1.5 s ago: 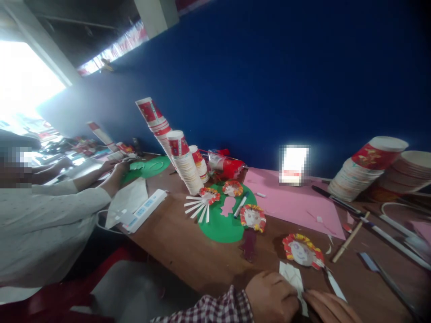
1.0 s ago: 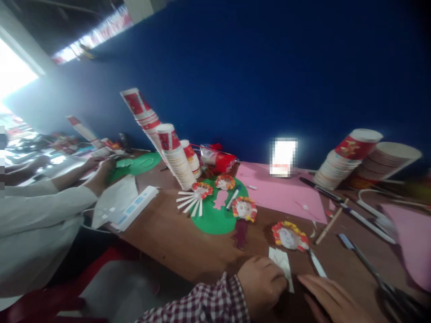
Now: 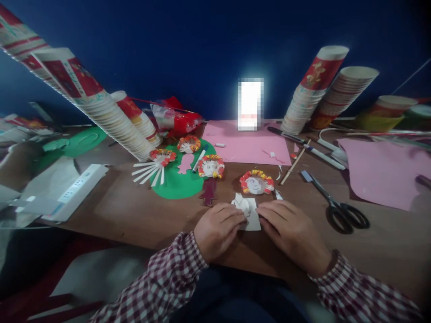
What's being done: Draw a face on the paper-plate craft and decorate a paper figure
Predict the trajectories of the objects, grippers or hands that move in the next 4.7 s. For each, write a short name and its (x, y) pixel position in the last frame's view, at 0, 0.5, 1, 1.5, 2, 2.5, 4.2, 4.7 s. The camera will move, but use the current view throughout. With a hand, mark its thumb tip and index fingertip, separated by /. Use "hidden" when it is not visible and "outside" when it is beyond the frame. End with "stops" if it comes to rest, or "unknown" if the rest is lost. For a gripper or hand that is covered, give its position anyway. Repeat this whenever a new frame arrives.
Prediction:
left hand: (238, 226)/(248, 219) (248, 236)/(251, 228) (247, 234)/(253, 231) (245, 237)/(253, 228) (241, 233)/(245, 211) (241, 232)/(245, 209) (252, 221)/(250, 213) (253, 222)/(250, 212)
right hand: (263, 219)/(256, 213) (262, 220)/(256, 214) (262, 220)/(258, 214) (260, 223)/(252, 217) (260, 224)/(252, 218) (258, 227)/(251, 221) unknown

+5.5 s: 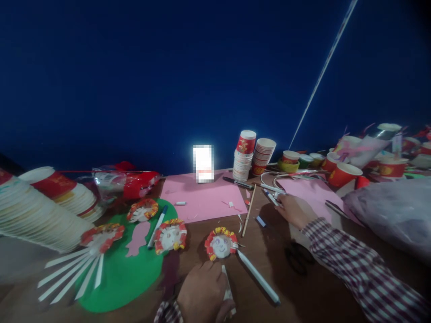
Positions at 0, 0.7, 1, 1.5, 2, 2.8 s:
black marker: (237, 183) (238, 187) (242, 266) (287, 293) (285, 305) outside
white paper figure: (228, 287) (222, 295) stops
left hand: (228, 305)/(223, 288) (228, 279)/(226, 263) (212, 260)/(217, 250) (167, 307)/(154, 312) (202, 318)/(198, 311) outside
right hand: (276, 203)/(278, 202) (246, 197)/(247, 195) (261, 274)/(254, 273) (303, 318)/(295, 310) (307, 322)/(287, 304) outside

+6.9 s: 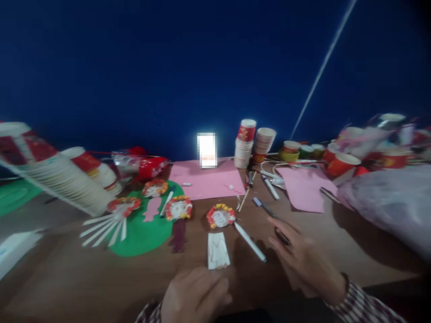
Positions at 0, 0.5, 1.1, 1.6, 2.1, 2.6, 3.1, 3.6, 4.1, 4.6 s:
right hand: (273, 237)/(267, 219) (231, 270)/(219, 258) (229, 270)/(220, 260) (227, 270)/(218, 260) (228, 270)/(217, 260) (226, 266)/(217, 262) (226, 266)/(216, 262) (225, 266)/(215, 262) stops

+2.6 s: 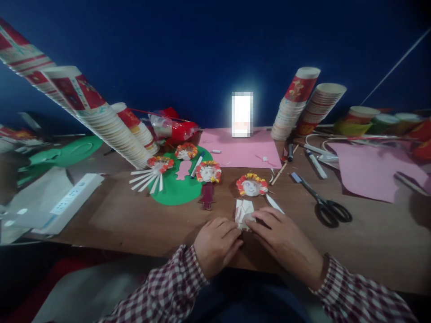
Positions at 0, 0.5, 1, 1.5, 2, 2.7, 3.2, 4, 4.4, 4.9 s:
left hand: (241, 240)/(243, 233) (240, 240)/(242, 234) (239, 239)/(243, 233) (238, 238)/(243, 235) (238, 238)/(242, 235) (238, 239)/(242, 235) (238, 238)/(242, 235) (238, 237)/(243, 224) (238, 238)/(243, 226) (240, 233)/(245, 220)

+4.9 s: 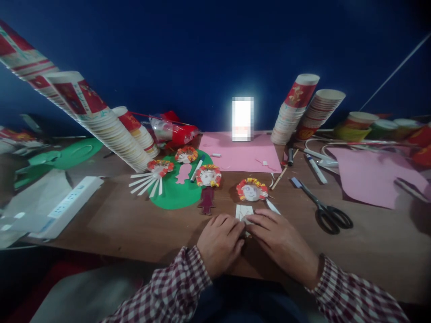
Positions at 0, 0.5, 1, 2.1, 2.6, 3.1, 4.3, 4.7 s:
left hand: (240, 239)/(246, 226) (241, 236)/(249, 224) (238, 230)/(250, 219) (247, 232)/(254, 223) stops
right hand: (254, 232)/(245, 227) (254, 233)/(243, 227) (254, 231)/(244, 226) (266, 237)/(255, 230) (273, 240)/(261, 232) (265, 239)/(253, 235) unknown

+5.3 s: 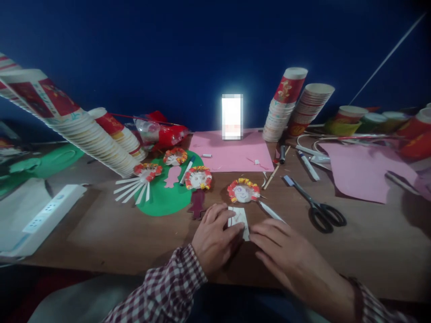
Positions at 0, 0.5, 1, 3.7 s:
right hand: (259, 250)/(246, 239) (253, 244)/(240, 238) (253, 242)/(242, 237) unknown

